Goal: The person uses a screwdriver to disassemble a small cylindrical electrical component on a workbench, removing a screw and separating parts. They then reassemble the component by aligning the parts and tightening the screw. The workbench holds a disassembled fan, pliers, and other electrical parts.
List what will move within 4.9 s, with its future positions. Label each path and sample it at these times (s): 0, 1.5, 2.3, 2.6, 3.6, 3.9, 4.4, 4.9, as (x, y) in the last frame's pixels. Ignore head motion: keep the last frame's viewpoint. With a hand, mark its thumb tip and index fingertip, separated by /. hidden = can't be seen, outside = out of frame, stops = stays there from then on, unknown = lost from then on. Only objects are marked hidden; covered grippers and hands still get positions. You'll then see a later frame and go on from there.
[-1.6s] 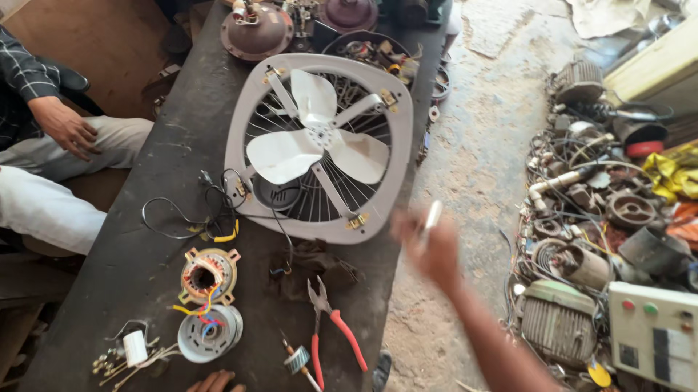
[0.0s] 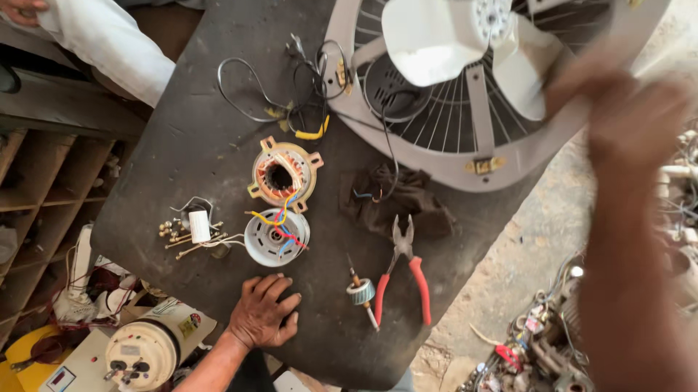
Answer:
small motor rotor with steel shaft: (361, 292) (361, 292) (361, 292) (361, 292) (361, 292) (361, 292) (353, 299) (346, 311)
small folded brown sandpaper piece: hidden (356, 274) outside outside outside (356, 384) (337, 347) (332, 344)
left hand: (297, 315)/(300, 296) (324, 323)/(318, 318) outside/(309, 384) outside outside (304, 359)/(304, 349) (374, 306)/(367, 294) (369, 315)/(370, 302)
right hand: (487, 140)/(498, 122) (374, 300)/(376, 284) outside outside outside (352, 373)/(355, 383) (347, 346)/(346, 346) (335, 337)/(339, 340)

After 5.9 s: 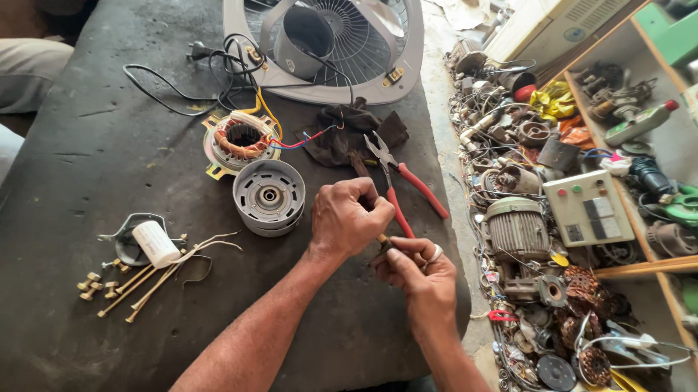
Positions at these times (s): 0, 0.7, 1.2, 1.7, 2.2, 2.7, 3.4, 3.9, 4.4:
small motor rotor with steel shaft: (373, 231) (365, 226) (359, 230) (361, 225) (368, 227) (369, 224) (368, 221) (364, 213) (356, 210)
small folded brown sandpaper piece: (382, 258) (380, 245) (382, 252) (380, 246) (381, 247) (381, 242) (377, 242) (382, 237) (381, 238)
left hand: (383, 200)/(374, 208) (371, 191)/(364, 203) (365, 197)/(354, 212) (365, 192)/(354, 205) (372, 195)/(362, 206) (372, 191)/(362, 202) (372, 190)/(363, 202) (371, 182)/(361, 196) (371, 178)/(368, 194)
right hand: (395, 252)/(392, 246) (380, 242)/(384, 241) (384, 238)/(384, 247) (380, 236)/(384, 239) (386, 238)/(390, 239) (384, 235)/(388, 238) (383, 235)/(389, 233) (382, 226)/(388, 227) (377, 226)/(381, 228)

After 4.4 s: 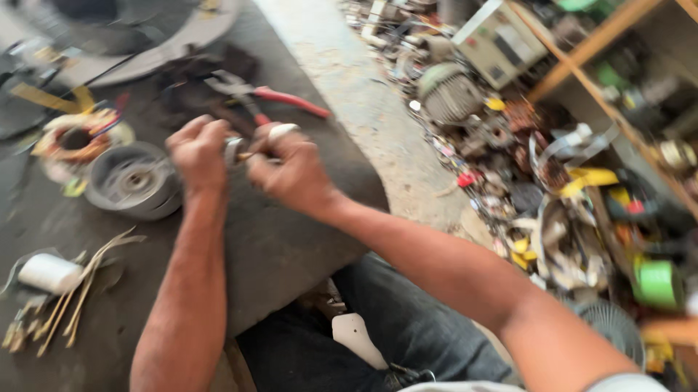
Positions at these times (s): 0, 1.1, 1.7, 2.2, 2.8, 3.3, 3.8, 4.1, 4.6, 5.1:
small motor rotor with steel shaft: (232, 151) (265, 162) (304, 204) (302, 200) (303, 200) (301, 200) (301, 201) (301, 201) (303, 199) (304, 196)
small folded brown sandpaper piece: (260, 162) (291, 166) (345, 220) (335, 214) (347, 218) (344, 236) (338, 234) (348, 223) (327, 222) (339, 229)
left hand: (221, 114)/(228, 130) (260, 133)/(262, 139) (311, 175)/(302, 178) (309, 172)/(302, 174) (307, 173)/(299, 177) (307, 171)/(300, 172) (306, 174)/(297, 178) (305, 174)/(297, 177) (307, 171)/(300, 173) (309, 170)/(301, 172)
right hand: (249, 154)/(256, 153) (286, 171)/(290, 170) (327, 217)/(332, 214) (327, 217)/(332, 210) (330, 217)/(335, 210) (336, 213)/(342, 213) (337, 214)/(343, 213) (335, 215)/(341, 217) (334, 214)/(340, 215) (334, 207)/(339, 210)

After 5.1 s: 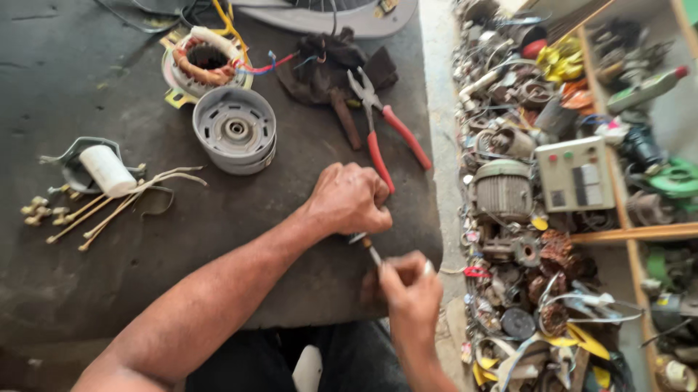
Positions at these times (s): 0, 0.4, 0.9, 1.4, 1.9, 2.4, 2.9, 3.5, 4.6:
small motor rotor with steel shaft: (360, 234) (358, 228) (350, 228) (355, 230) (359, 232) (359, 234) (358, 235) (350, 244) (350, 237)
small folded brown sandpaper piece: (372, 285) (378, 250) (373, 258) (374, 258) (367, 252) (355, 251) (375, 268) (372, 279) (353, 266)
left hand: (380, 215)/(370, 210) (389, 203)/(369, 205) (384, 195)/(362, 204) (385, 217)/(360, 211) (381, 208)/(367, 202) (376, 203)/(363, 204) (376, 203)/(359, 205) (356, 201)/(337, 214) (360, 198)/(346, 206)
right hand: (380, 261)/(382, 267) (367, 241)/(371, 245) (363, 251)/(369, 256) (359, 248)/(368, 254) (357, 244)/(369, 245) (365, 239)/(371, 244) (363, 249)/(371, 255) (353, 258)/(362, 264) (368, 244)/(367, 249)

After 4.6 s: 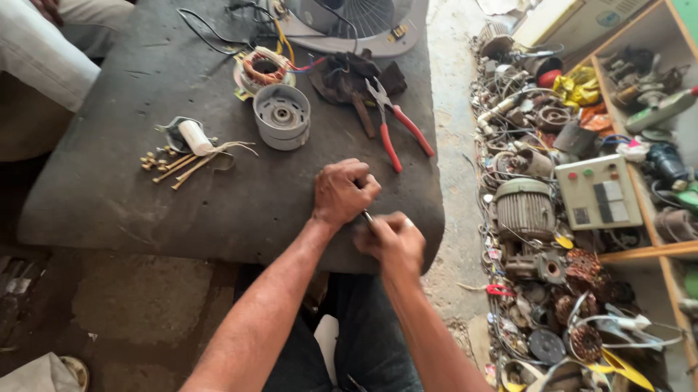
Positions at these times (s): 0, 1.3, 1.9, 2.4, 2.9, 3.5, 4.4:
small folded brown sandpaper piece: (366, 240) (386, 246) (387, 245) (373, 239) (386, 240) (372, 238) (386, 233)

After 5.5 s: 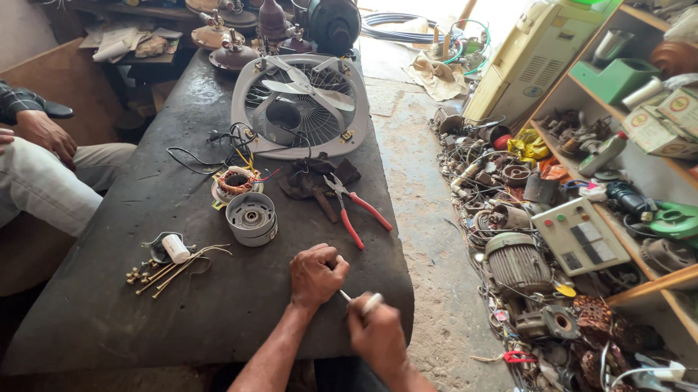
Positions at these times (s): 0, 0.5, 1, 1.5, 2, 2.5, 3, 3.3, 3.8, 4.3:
small folded brown sandpaper piece: (356, 309) (343, 303) (357, 316) (337, 314) (343, 323) (333, 303) (356, 316) (360, 321) (332, 303) (344, 316)

